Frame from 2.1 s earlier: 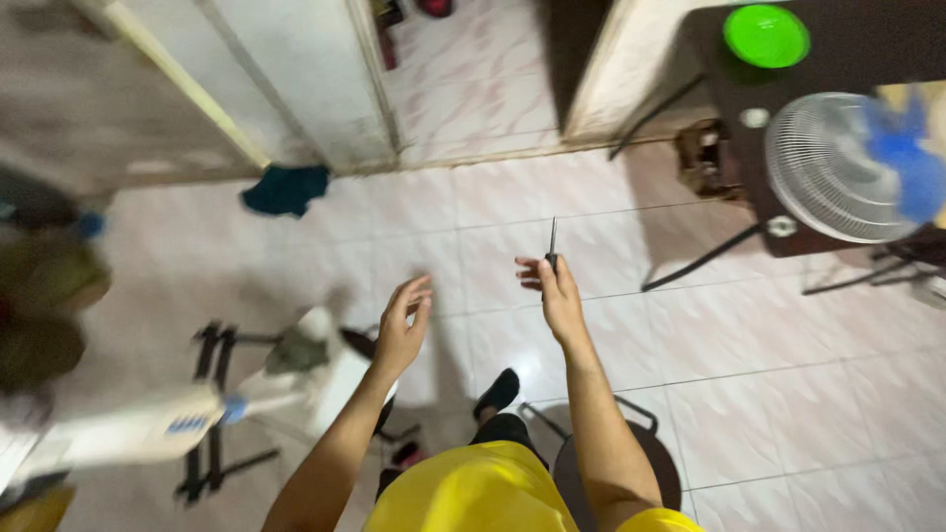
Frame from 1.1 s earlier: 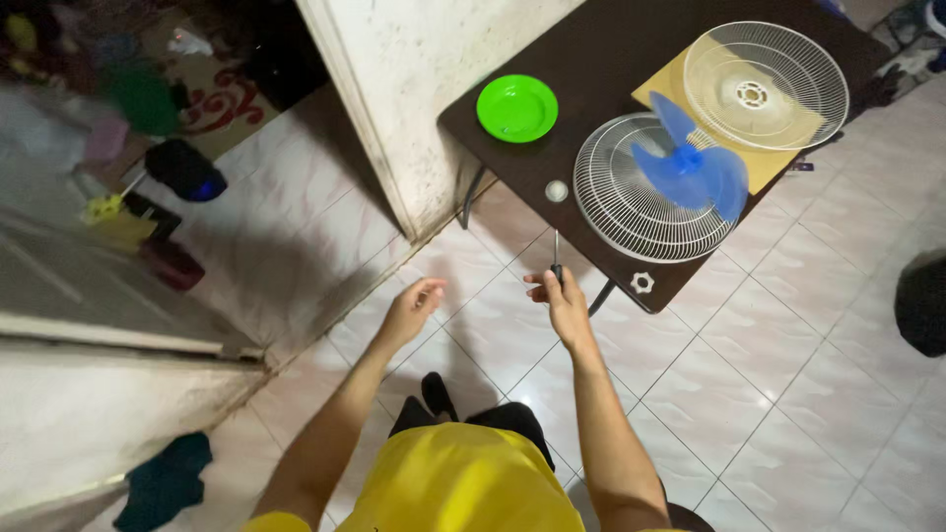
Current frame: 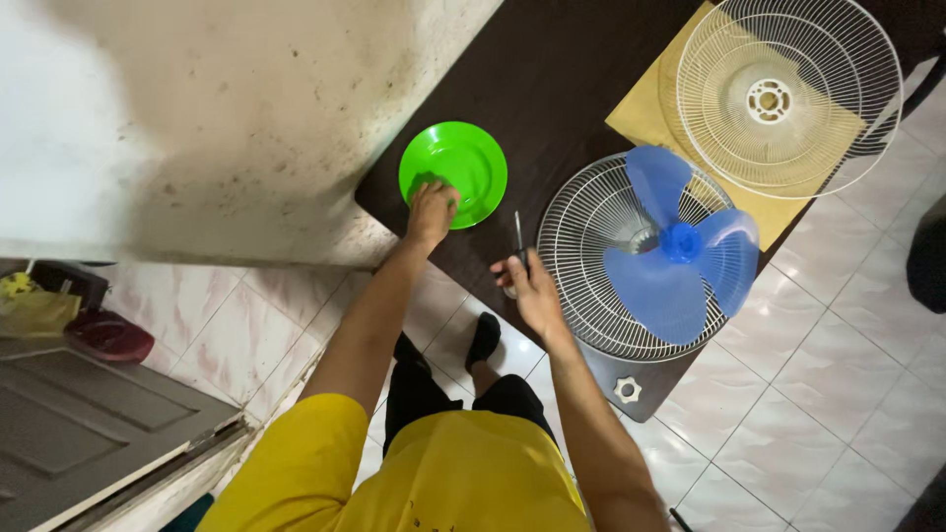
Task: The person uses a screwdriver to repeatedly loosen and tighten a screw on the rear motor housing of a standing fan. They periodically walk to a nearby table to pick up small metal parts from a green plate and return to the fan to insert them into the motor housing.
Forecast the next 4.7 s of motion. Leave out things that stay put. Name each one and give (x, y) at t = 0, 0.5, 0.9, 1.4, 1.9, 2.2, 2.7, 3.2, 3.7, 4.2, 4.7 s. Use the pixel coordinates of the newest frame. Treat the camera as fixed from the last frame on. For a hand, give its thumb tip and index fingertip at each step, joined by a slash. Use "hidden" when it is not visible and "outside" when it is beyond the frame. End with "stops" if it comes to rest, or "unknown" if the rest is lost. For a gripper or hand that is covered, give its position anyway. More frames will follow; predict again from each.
black-handled screwdriver: (522, 248) (528, 253) (513, 257) (414, 409) outside outside outside outside outside outside outside
left hand: (453, 207)/(455, 201) (449, 184)/(451, 178) (368, 237)/(365, 236) (345, 455)/(341, 445) outside outside outside outside outside outside outside
right hand: (513, 257)/(508, 262) (521, 259)/(514, 264) (506, 266)/(501, 273) (423, 422)/(417, 409) outside outside outside outside outside outside outside

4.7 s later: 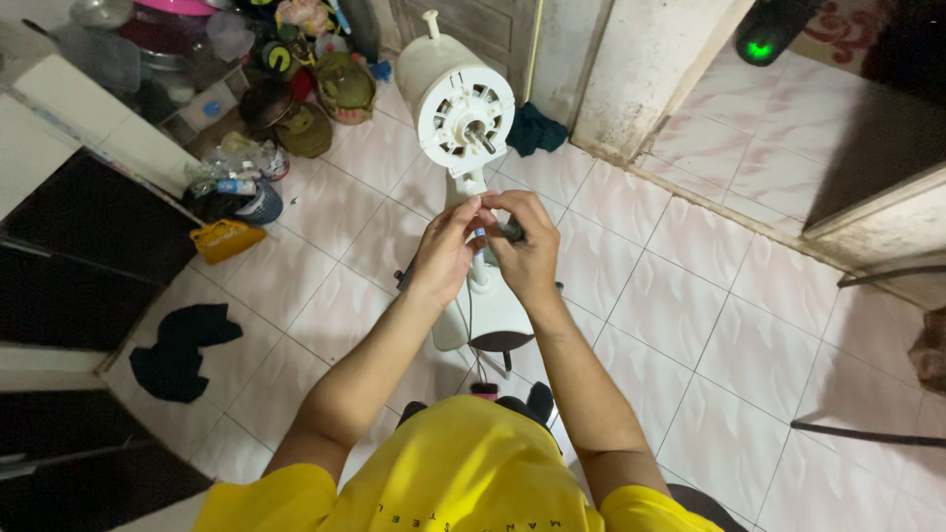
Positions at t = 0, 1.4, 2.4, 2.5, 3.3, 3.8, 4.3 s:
black-handled screwdriver: (511, 231) (583, 174) (525, 85) (508, 80) (499, 88) (525, 114) (509, 133)
white standing fan: (467, 171) (467, 171) (444, 181) (437, 182) (419, 193) (433, 187) (432, 176)
left hand: (470, 201)/(490, 197) (490, 163)/(478, 166) (492, 158)/(472, 163) (491, 156)/(473, 159) (461, 165)/(424, 167) (447, 163)/(399, 137) (451, 184)/(370, 121)
right hand: (483, 215)/(491, 200) (552, 177)/(545, 177) (510, 119)/(496, 26) (501, 124)/(473, 33) (500, 120)/(465, 38) (500, 119)/(489, 73) (480, 131)/(469, 101)

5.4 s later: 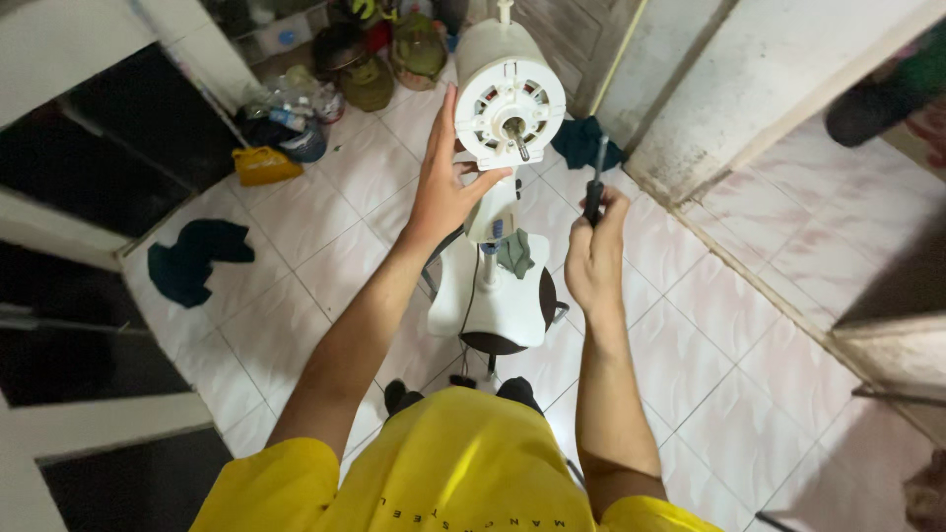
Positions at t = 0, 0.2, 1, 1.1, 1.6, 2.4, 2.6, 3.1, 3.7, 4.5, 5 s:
black-handled screwdriver: (596, 183) (552, 206) (519, 197) (519, 196) (522, 193) (524, 188) (511, 188) (508, 188) (506, 192) (506, 196) (527, 191)
white standing fan: (500, 166) (489, 168) (484, 171) (485, 169) (485, 168) (485, 166) (485, 167) (488, 171) (485, 174) (487, 174) (460, 170)
right hand: (585, 217)/(596, 184) (554, 238)/(565, 210) (522, 222)/(532, 197) (521, 221)/(531, 198) (524, 219)/(536, 194) (529, 210)/(548, 222) (513, 220)/(528, 213) (504, 230)/(520, 214) (495, 226)/(523, 224) (501, 234)/(521, 230) (535, 211)/(555, 223)

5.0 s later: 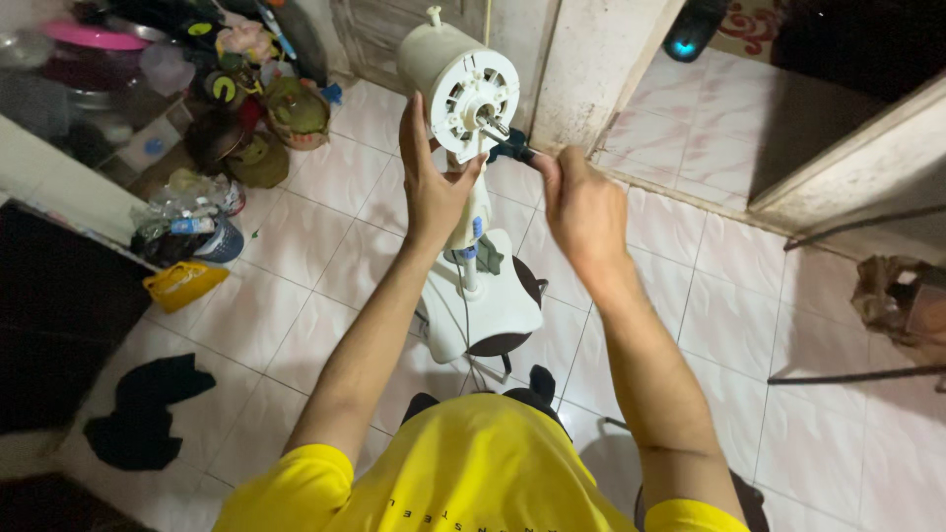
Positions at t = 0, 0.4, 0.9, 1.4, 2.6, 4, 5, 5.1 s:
black-handled screwdriver: (526, 151) (506, 155) (503, 158) (505, 165) (499, 156) (497, 169) (514, 171) (507, 173)
white standing fan: (461, 157) (452, 151) (440, 154) (440, 156) (444, 157) (453, 158) (465, 175) (459, 177)
left hand: (483, 156)/(416, 95) (481, 158)/(419, 91) (474, 157)/(412, 92) (470, 160)/(409, 97) (473, 162)/(408, 98) (464, 169)/(394, 101) (429, 163)/(407, 106) (425, 160)/(429, 104)
right hand: (540, 164)/(561, 168) (518, 168)/(539, 172) (528, 153)/(525, 175) (529, 163)/(532, 166) (516, 163)/(530, 156) (502, 184)/(504, 202) (550, 213)/(529, 162) (515, 202)/(524, 162)

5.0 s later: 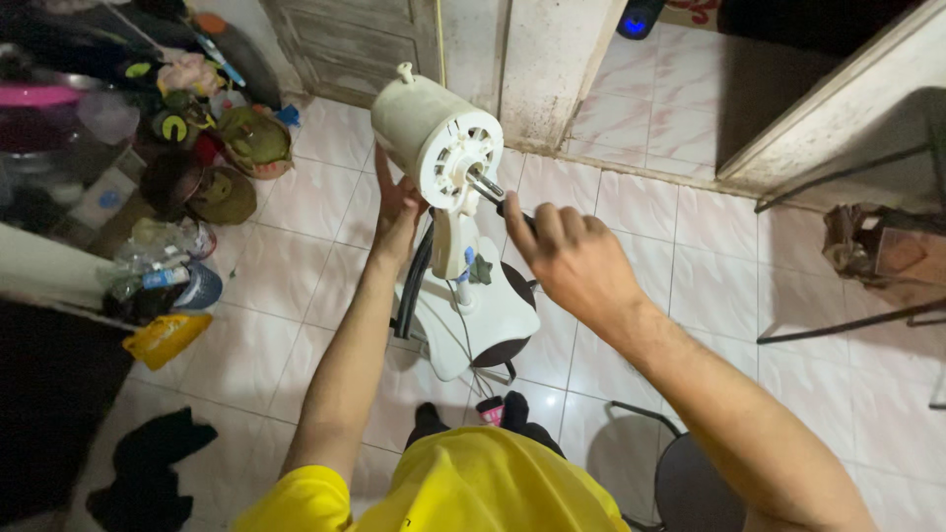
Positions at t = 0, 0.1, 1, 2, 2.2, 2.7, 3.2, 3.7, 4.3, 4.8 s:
black-handled screwdriver: (503, 207) (497, 211) (491, 191) (491, 194) (486, 191) (481, 199) (488, 194) (485, 204) stops
white standing fan: (448, 207) (442, 209) (434, 201) (436, 194) (430, 193) (429, 199) (431, 192) (437, 197) stops
left hand: (411, 205)/(376, 143) (405, 201)/(398, 138) (407, 187)/(399, 135) (420, 184)/(395, 126) (411, 186)/(390, 132) (415, 194)/(382, 133) (413, 191)/(389, 133) (439, 200)/(400, 136) (438, 201)/(399, 140) (437, 202)/(406, 142)
right hand: (545, 243)/(517, 197) (509, 239)/(512, 198) (497, 215)/(513, 199) (500, 205)/(499, 216) (494, 207)/(500, 208) (480, 201)/(487, 208) (501, 199)/(498, 223) (481, 217)/(500, 218) (483, 208)/(492, 222) (487, 214)/(502, 224)

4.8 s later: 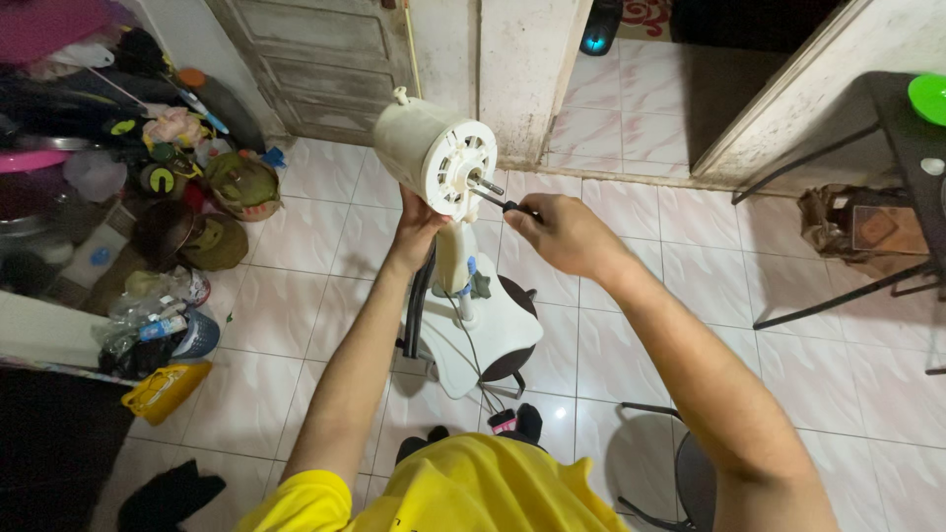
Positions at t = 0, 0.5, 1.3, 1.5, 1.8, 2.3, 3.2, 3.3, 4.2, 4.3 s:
black-handled screwdriver: (508, 207) (533, 208) (489, 174) (504, 172) (502, 141) (503, 154) (519, 204) (552, 225) outside outside
white standing fan: (448, 214) (447, 218) (424, 210) (423, 208) (423, 203) (423, 203) (424, 214) (666, 227) stops
left hand: (450, 214)/(416, 163) (449, 210)/(429, 173) (451, 196)/(390, 192) (449, 208)/(428, 186) (412, 196)/(385, 176) (430, 198)/(403, 179) (452, 222)/(410, 209) (458, 250)/(420, 244) (848, 220)/(847, 224) (886, 201)/(880, 210)
right hand: (507, 215)/(519, 224) (523, 215)/(511, 219) (473, 187)/(478, 185) (488, 189)/(489, 185) (492, 148)/(485, 146) (511, 166)/(506, 158) (503, 212)/(502, 219) (535, 230)/(534, 238) outside outside

